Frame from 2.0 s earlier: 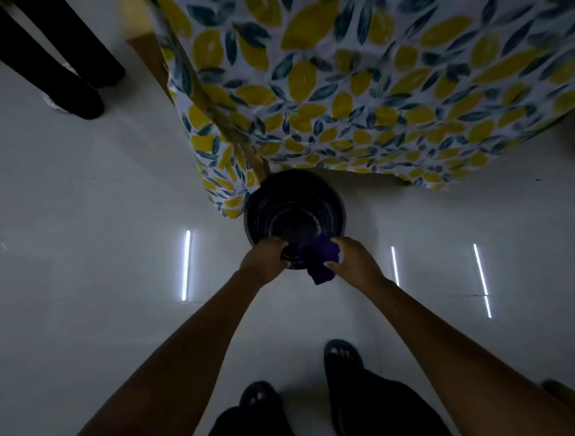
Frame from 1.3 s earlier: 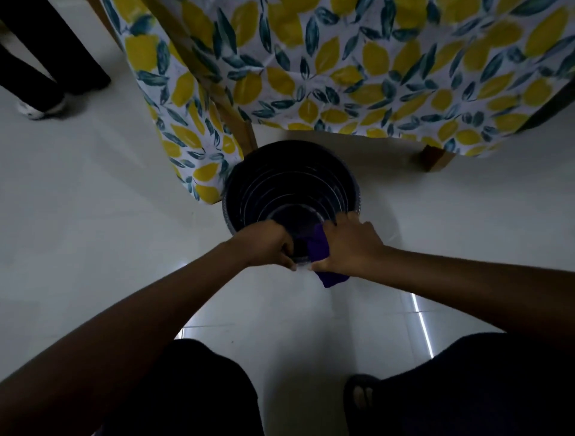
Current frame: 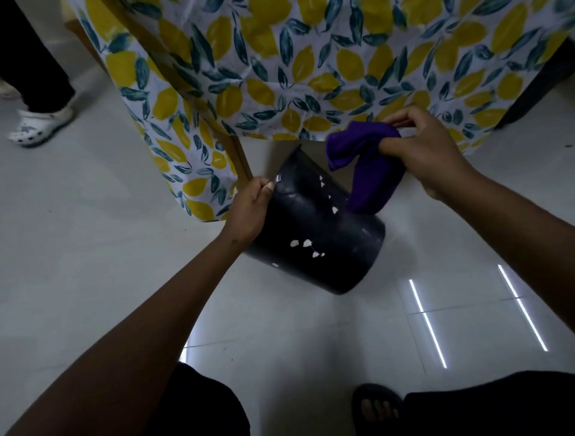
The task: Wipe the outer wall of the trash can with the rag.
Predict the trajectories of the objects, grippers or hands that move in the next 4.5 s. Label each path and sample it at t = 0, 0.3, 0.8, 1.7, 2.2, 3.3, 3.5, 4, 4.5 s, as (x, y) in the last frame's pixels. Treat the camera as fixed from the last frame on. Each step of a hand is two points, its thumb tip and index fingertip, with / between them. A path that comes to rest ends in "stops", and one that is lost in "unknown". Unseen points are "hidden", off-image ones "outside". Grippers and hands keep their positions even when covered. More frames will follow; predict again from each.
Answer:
black plastic trash can: (310, 227) (319, 241) (305, 248) (307, 243) (302, 245) (294, 247) stops
purple rag: (367, 164) (335, 194) (297, 211) (326, 205) (316, 205) (308, 210) (315, 215) (318, 218) (314, 221)
left hand: (269, 182)/(272, 193) (278, 191)/(282, 202) (264, 195)/(266, 214) (266, 202)/(273, 200) (266, 198)/(274, 197) (267, 198)/(276, 190) stops
right hand: (377, 142)/(382, 124) (341, 183)/(347, 156) (302, 227)/(298, 202) (331, 210)/(326, 192) (319, 215)/(315, 197) (308, 232)/(310, 210) (316, 235)/(317, 217) (317, 237)/(318, 219) (315, 254)/(309, 235)

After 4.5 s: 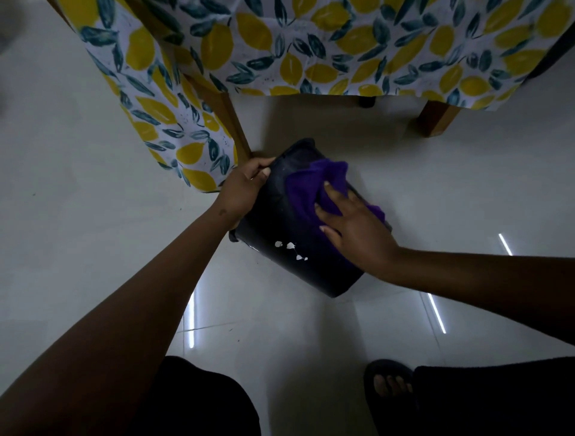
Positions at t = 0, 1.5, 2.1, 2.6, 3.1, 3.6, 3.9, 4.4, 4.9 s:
black plastic trash can: (300, 223) (304, 225) (293, 241) (298, 248) (300, 229) (284, 229) (281, 232) (290, 206) (295, 212)
purple rag: (322, 191) (317, 182) (298, 184) (307, 197) (335, 197) (295, 216) (305, 217) (313, 181) (322, 183)
left hand: (267, 169)/(278, 161) (260, 181)/(270, 173) (249, 200)/(255, 192) (250, 193)/(261, 184) (261, 175)/(262, 168) (252, 173)/(253, 167) (245, 177)/(245, 171) (247, 174)/(246, 172) (244, 166)/(250, 160)
right hand: (324, 228)/(317, 207) (329, 196)/(323, 179) (307, 201)/(290, 176) (317, 214)/(302, 189) (340, 192)/(328, 170) (316, 251)/(285, 234) (327, 238)/(302, 224) (332, 198)/(313, 178) (330, 182)/(313, 165)

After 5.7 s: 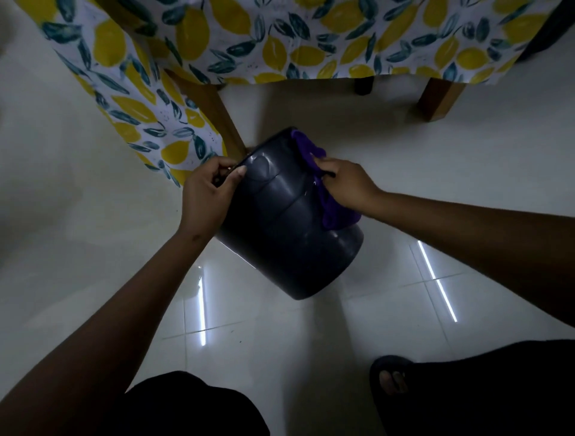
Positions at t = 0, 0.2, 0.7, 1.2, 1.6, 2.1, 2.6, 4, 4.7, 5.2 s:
black plastic trash can: (287, 216) (278, 219) (270, 227) (277, 229) (274, 232) (273, 238) (277, 235) (278, 204) (285, 210) (276, 213)
purple rag: (323, 180) (296, 182) (294, 194) (317, 202) (298, 195) (305, 205) (315, 208) (318, 183) (326, 179) (295, 171)
left hand: (241, 166)/(239, 167) (234, 170)/(233, 171) (218, 177)/(219, 177) (222, 179)/(224, 179) (219, 180)/(221, 183) (220, 181)/(223, 184) (220, 181)/(223, 185) (228, 174)/(234, 159) (223, 175)/(232, 181) (225, 173)/(226, 184)
right hand: (327, 176)/(310, 158) (314, 201)/(294, 180) (314, 214)/(293, 195) (322, 198)/(303, 189) (313, 201)/(293, 185) (315, 210)/(298, 196) (322, 201)/(304, 194) (331, 199)/(315, 175) (333, 180)/(319, 159) (316, 187)/(295, 166)

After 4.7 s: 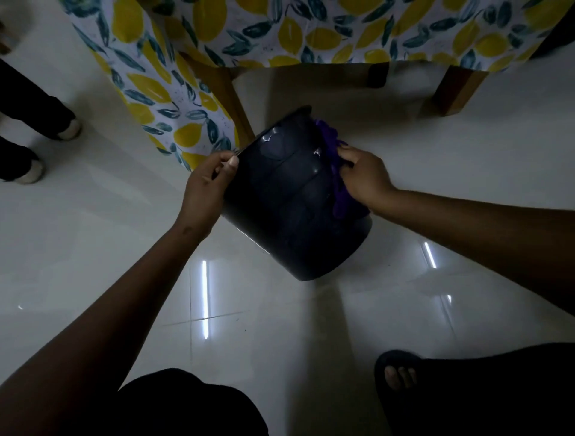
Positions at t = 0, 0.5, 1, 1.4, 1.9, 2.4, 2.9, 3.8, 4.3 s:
black plastic trash can: (295, 196) (285, 200) (284, 207) (286, 220) (284, 224) (267, 214) (287, 195) (284, 201) (279, 208)
purple rag: (337, 168) (306, 159) (298, 159) (321, 184) (296, 165) (294, 205) (321, 163) (323, 170) (291, 162)
left hand: (234, 158)/(243, 164) (236, 157)/(236, 169) (234, 158)/(235, 171) (236, 168)/(239, 174) (240, 168)/(238, 176) (225, 161)/(222, 175) (234, 164)/(224, 178) (233, 150)/(226, 162) (233, 155)/(237, 159)
right hand: (344, 169)/(331, 148) (326, 176)/(306, 153) (319, 178)/(297, 155) (328, 195)/(311, 179) (316, 178)/(294, 156) (315, 232)/(292, 212) (337, 180)/(320, 155) (332, 174)/(315, 152) (315, 181)/(291, 162)

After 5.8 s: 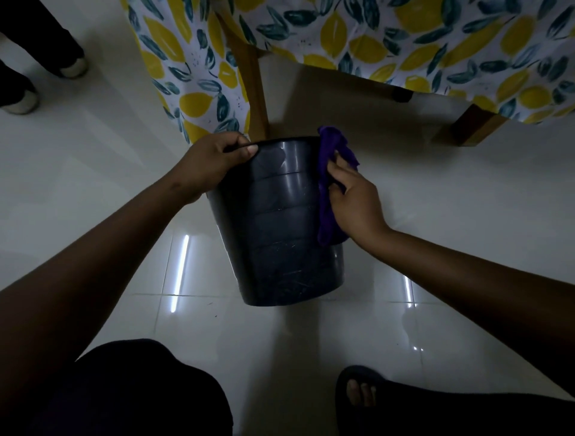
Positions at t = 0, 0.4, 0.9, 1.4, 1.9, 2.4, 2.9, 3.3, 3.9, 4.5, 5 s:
black plastic trash can: (279, 218) (278, 214) (274, 221) (283, 212) (276, 211) (270, 212) (272, 219) (266, 224) (267, 223) (264, 217) (267, 216)
purple rag: (332, 175) (310, 171) (306, 176) (334, 191) (338, 207) (291, 198) (291, 166) (317, 207) (299, 208) (285, 216) (313, 187)
left hand: (255, 148)/(251, 160) (246, 148)/(255, 140) (257, 157)/(252, 158) (236, 155)/(229, 167) (228, 156)/(225, 167) (230, 152)/(231, 157) (239, 146)/(232, 161) (233, 155)/(230, 164) (242, 157)/(234, 163) (231, 155)/(229, 164) (225, 155)/(223, 165)
right hand: (334, 185)/(328, 157) (323, 198)/(306, 169) (315, 202)/(298, 176) (338, 195)/(329, 171) (339, 199)/(329, 181) (307, 250)/(278, 220) (309, 191)/(290, 164) (317, 224)/(305, 212) (303, 253)/(280, 238) (305, 252)/(279, 231) (324, 203)/(308, 175)

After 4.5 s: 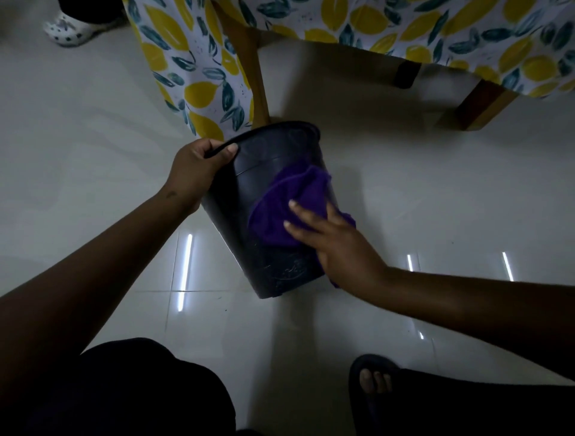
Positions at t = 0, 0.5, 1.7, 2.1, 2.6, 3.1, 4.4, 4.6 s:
black plastic trash can: (271, 207) (275, 205) (258, 214) (266, 190) (264, 195) (269, 194) (261, 202) (272, 206)
purple rag: (293, 204) (319, 174) (292, 193) (285, 220) (312, 206) (322, 187) (291, 207) (282, 165)
left hand: (236, 145)/(234, 154) (230, 145)/(228, 155) (238, 147)/(237, 148) (234, 131)/(234, 137) (228, 133)/(229, 142) (228, 133)/(231, 138) (223, 140)/(226, 148) (229, 142)/(230, 152)
right hand: (315, 240)/(288, 219) (331, 190)/(314, 163) (302, 217)/(288, 203) (306, 249)/(276, 224) (329, 226)/(315, 202) (332, 200)/(323, 173) (315, 225)/(295, 208) (308, 181)/(285, 159)

